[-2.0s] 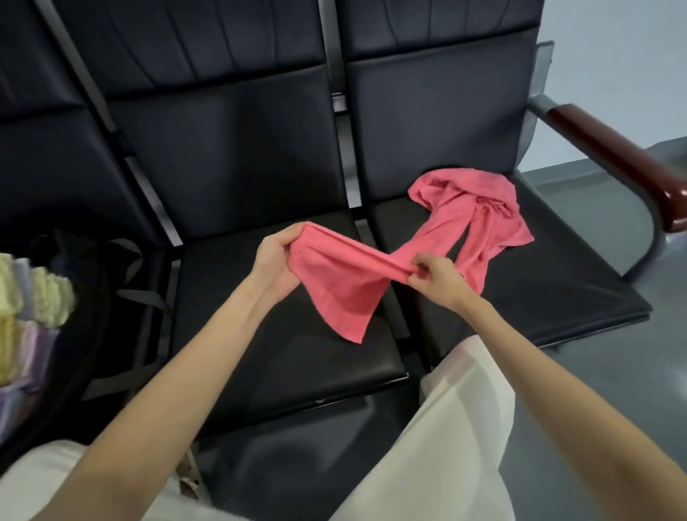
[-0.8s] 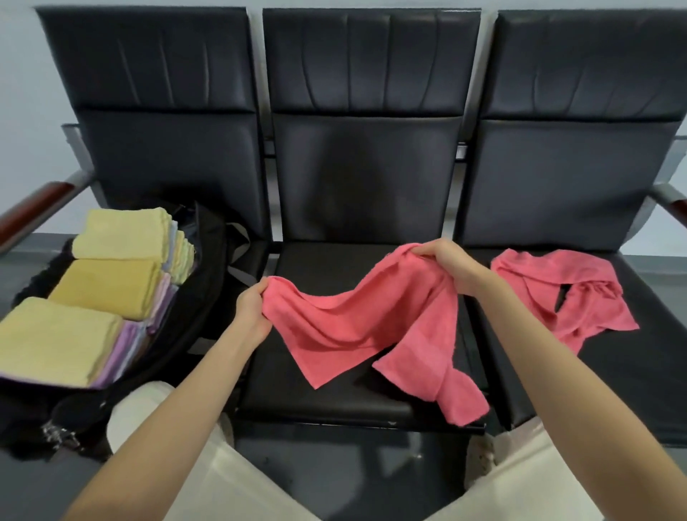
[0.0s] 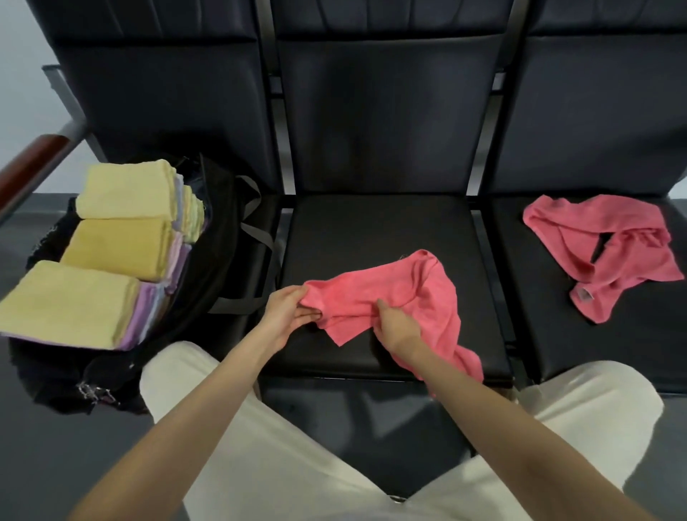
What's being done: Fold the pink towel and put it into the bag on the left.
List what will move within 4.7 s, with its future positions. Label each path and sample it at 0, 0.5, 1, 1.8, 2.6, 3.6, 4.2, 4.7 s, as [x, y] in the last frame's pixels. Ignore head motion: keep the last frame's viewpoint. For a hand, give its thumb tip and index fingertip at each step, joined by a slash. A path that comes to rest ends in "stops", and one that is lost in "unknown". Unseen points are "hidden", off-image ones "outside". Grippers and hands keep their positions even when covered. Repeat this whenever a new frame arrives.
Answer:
pink towel: [399, 295] [397, 295] [407, 295] [404, 305] [409, 308] [374, 248] [391, 198] [391, 228]
left hand: [308, 291]/[315, 294] [345, 312]/[346, 313] [392, 321]/[394, 323] [391, 259]/[395, 259] [347, 258]/[352, 255] [241, 145]/[258, 143] [265, 90]/[281, 90] [275, 229]/[289, 226]
right hand: [378, 320]/[379, 308] [404, 322]/[397, 316] [402, 331]/[397, 321] [441, 338]/[443, 331] [466, 324]/[471, 308] [523, 217]/[519, 201] [529, 135]/[519, 127] [487, 247]/[480, 240]

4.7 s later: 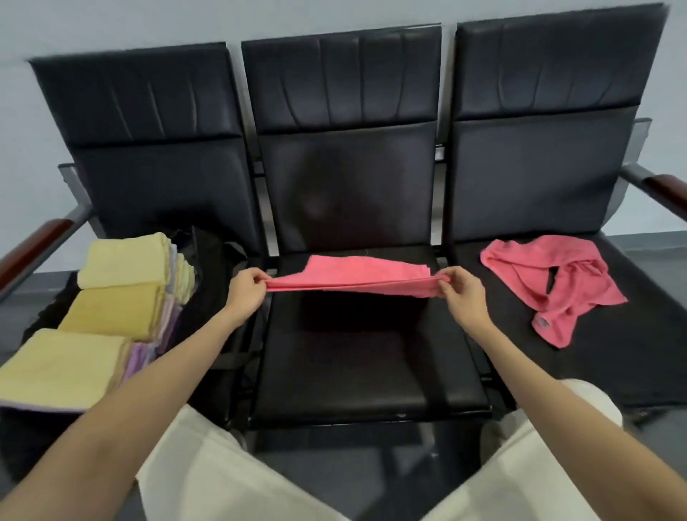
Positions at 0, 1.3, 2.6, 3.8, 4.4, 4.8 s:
pink towel: [360, 276] [356, 314] [313, 320] [320, 339] [323, 343] [326, 343]
left hand: [258, 285]/[271, 282] [416, 357]/[411, 354] [310, 377]/[299, 364] [290, 401]/[283, 408] [294, 356]/[297, 359] [299, 353]/[291, 350]
right hand: [443, 286]/[436, 280] [444, 340]/[442, 346] [319, 268]/[322, 266] [358, 394]/[366, 396] [368, 355]/[366, 356] [359, 347]/[369, 339]

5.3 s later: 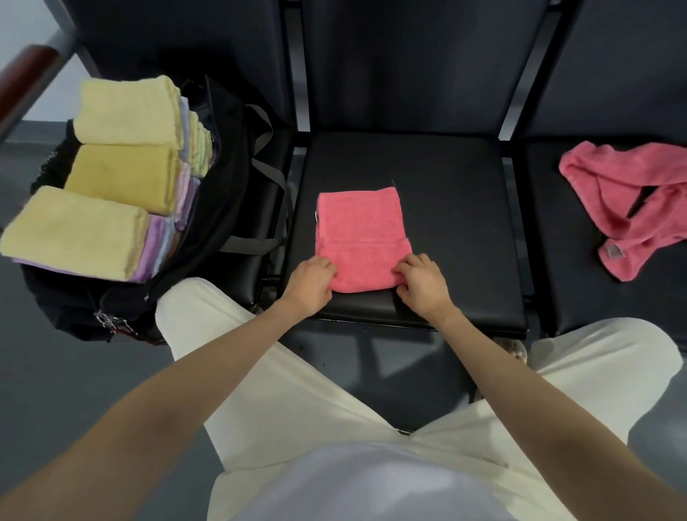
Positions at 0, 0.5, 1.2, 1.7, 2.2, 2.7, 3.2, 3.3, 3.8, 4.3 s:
pink towel: [362, 241] [362, 290] [349, 281] [233, 210] [42, 140] [84, 159] [152, 162] stops
pink towel: [633, 199] [633, 199] [633, 199] [633, 199] [633, 199] [633, 199] [633, 199] [633, 199] [622, 203] [606, 203]
left hand: [326, 283]/[331, 271] [327, 289]/[326, 289] [327, 288]/[313, 294] [216, 199]/[201, 197] [54, 138]/[37, 135] [92, 153]/[74, 127] [340, 170]/[331, 135] [390, 181]/[385, 144] [531, 210]/[545, 182] [594, 192]/[606, 161]
right hand: [404, 284]/[395, 269] [406, 278]/[407, 281] [380, 275]/[392, 272] [293, 207]/[314, 198] [128, 155]/[150, 137] [180, 166]/[196, 145] [439, 217]/[461, 191] [487, 231]/[514, 208] [607, 268]/[631, 259] [605, 258]/[613, 250]

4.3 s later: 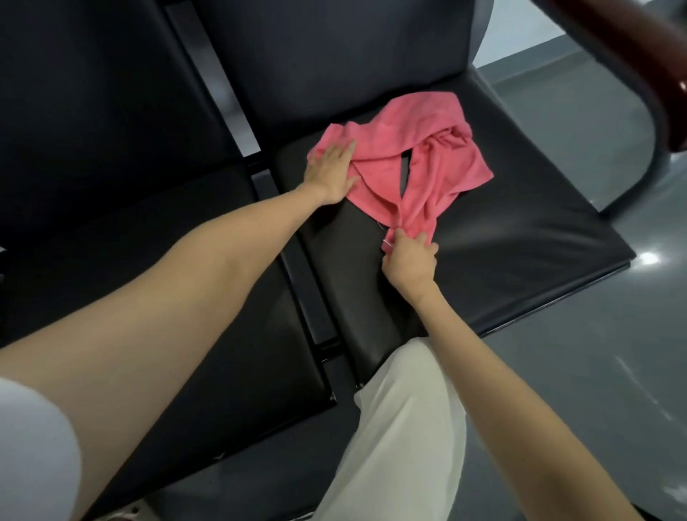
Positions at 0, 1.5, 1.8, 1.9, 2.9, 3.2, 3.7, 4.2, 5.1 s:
pink towel: [408, 161] outside [25, 413] [42, 404] outside outside outside outside outside
left hand: [355, 181]/[351, 141] [134, 384]/[140, 354] [198, 347]/[199, 319] [203, 347]/[205, 327] outside outside outside outside outside
right hand: [392, 253]/[399, 238] [235, 349]/[213, 353] [240, 384]/[254, 393] [242, 391]/[259, 385] [121, 406]/[153, 363] [149, 375]/[156, 377] [112, 321]/[100, 318] [182, 263]/[181, 264] [162, 266]/[170, 268]

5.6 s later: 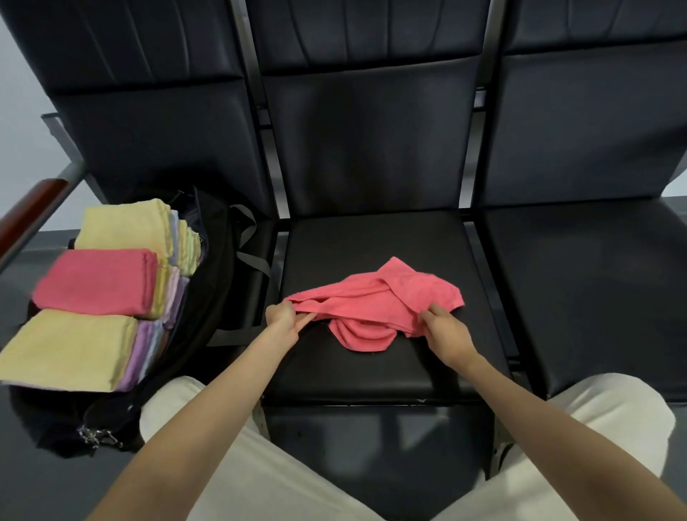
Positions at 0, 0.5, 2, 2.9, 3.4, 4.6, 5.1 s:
pink towel: [376, 303] [377, 302] [365, 249] [366, 260] [402, 173] [381, 295] [384, 290]
left hand: [291, 308]/[296, 303] [295, 327]/[289, 332] [227, 167]/[232, 165] [225, 149]/[228, 145] [274, 99]/[289, 97] [373, 360]/[375, 348] [452, 343]/[447, 339]
right hand: [430, 328]/[425, 324] [416, 327]/[423, 329] [486, 210]/[487, 205] [501, 172]/[494, 163] [547, 113]/[536, 110] [465, 354]/[464, 344] [475, 333]/[475, 332]

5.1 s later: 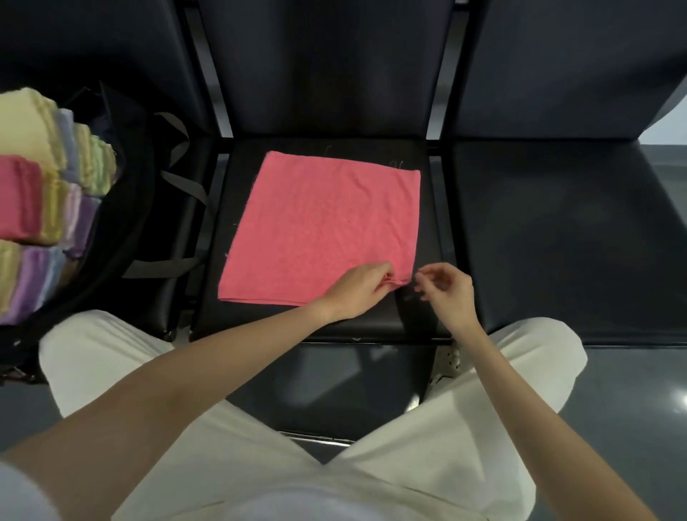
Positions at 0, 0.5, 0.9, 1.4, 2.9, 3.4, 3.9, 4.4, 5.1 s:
pink towel: [325, 226] [323, 223] [312, 222] [281, 222] [276, 274] [281, 253] [282, 252] [280, 274] [287, 279]
left hand: [392, 285]/[389, 280] [370, 285]/[368, 285] [352, 293]/[347, 286] [251, 280]/[239, 275] [239, 331]/[236, 334] [239, 263]/[244, 259] [253, 303]/[257, 283] [254, 315]/[243, 312] [244, 275]/[224, 266]
right hand: [417, 276]/[417, 275] [417, 194]/[418, 205] [392, 156]/[393, 165] [287, 136]/[289, 134] [332, 316]/[339, 316] [320, 258]/[330, 256] [325, 303]/[322, 279] [326, 307]/[334, 304] [321, 258]/[336, 249]

